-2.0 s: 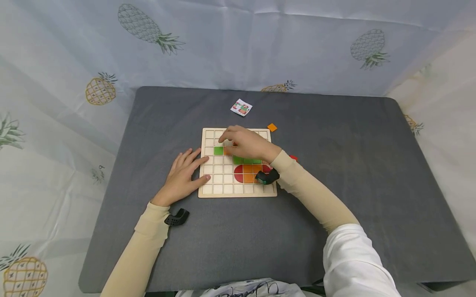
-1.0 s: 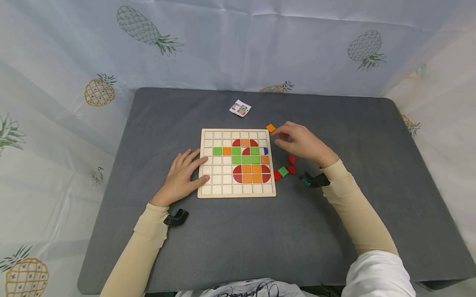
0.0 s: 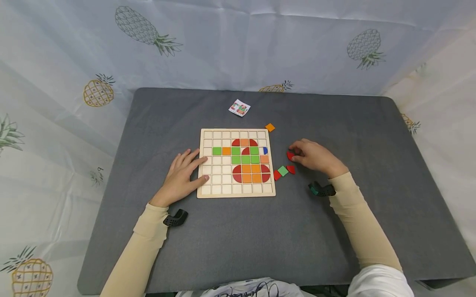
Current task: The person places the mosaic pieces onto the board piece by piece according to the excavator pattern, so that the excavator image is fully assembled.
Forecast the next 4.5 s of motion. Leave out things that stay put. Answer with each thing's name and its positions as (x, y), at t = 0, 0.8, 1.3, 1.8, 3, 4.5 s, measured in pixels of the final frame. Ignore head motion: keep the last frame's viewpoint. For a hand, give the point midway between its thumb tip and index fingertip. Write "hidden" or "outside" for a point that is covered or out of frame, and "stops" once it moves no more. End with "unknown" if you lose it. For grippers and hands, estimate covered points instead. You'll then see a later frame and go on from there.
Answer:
red quarter-circle tile: (290, 155) (281, 145) (243, 136) (217, 138) (206, 153) (208, 152)
right hand: (292, 155) (283, 146) (245, 135) (219, 137) (204, 150) (295, 156)

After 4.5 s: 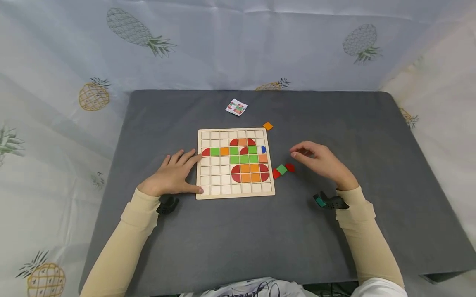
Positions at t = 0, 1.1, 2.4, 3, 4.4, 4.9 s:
light green square tile: (282, 169) (282, 169) (282, 169) (281, 169) (219, 141) (208, 154)
right hand: (293, 154) (291, 168) (289, 162) (283, 170) (218, 143) (208, 159)

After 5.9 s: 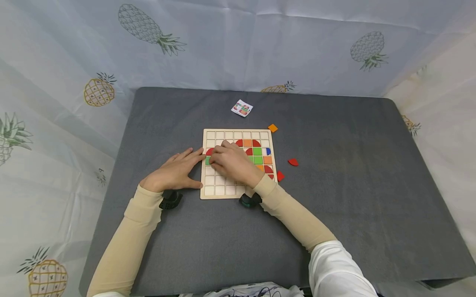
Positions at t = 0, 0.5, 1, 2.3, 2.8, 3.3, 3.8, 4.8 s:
orange square tile: (273, 128) (273, 128) (272, 127) (265, 123) (244, 131) (223, 143) (213, 164) (210, 171)
right hand: (209, 165) (227, 145) (269, 123) (263, 123) (242, 132) (222, 146) (210, 166) (205, 173)

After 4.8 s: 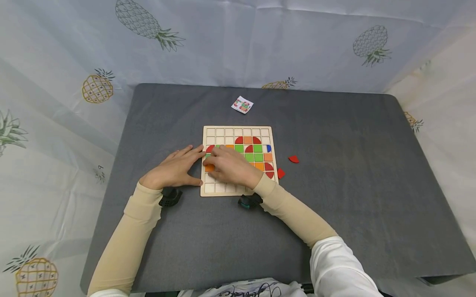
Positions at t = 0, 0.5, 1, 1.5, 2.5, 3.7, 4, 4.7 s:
red quarter-circle tile: (293, 159) (293, 159) (293, 159) (293, 159) (292, 156) (260, 150) (244, 153) (221, 173)
right hand: (205, 170) (211, 159) (261, 146) (289, 148) (293, 159) (258, 152) (241, 157) (219, 176)

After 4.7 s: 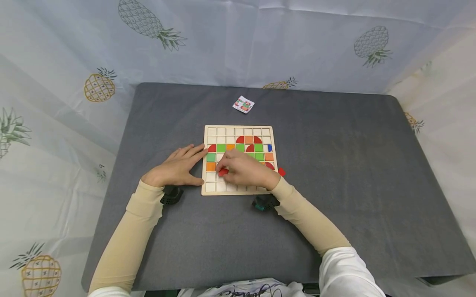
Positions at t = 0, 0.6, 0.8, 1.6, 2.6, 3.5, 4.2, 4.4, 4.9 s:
red quarter-circle tile: (281, 172) (281, 172) (281, 172) hidden (281, 173) (285, 158) (269, 145) (253, 147) (222, 159)
right hand: (220, 175) (218, 176) (217, 176) (254, 156) (284, 174) (287, 160) (270, 148) (254, 148) (222, 160)

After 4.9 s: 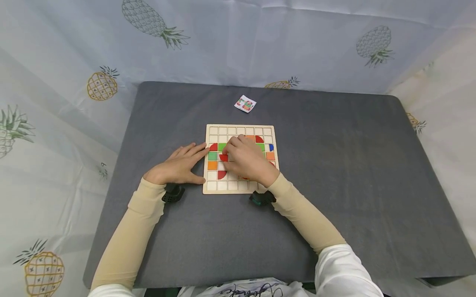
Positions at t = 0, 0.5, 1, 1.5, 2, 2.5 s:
red quarter-circle tile: (224, 158) (212, 172) stops
right hand: (224, 159) (211, 174) (207, 177) (206, 178) (208, 175) (222, 156)

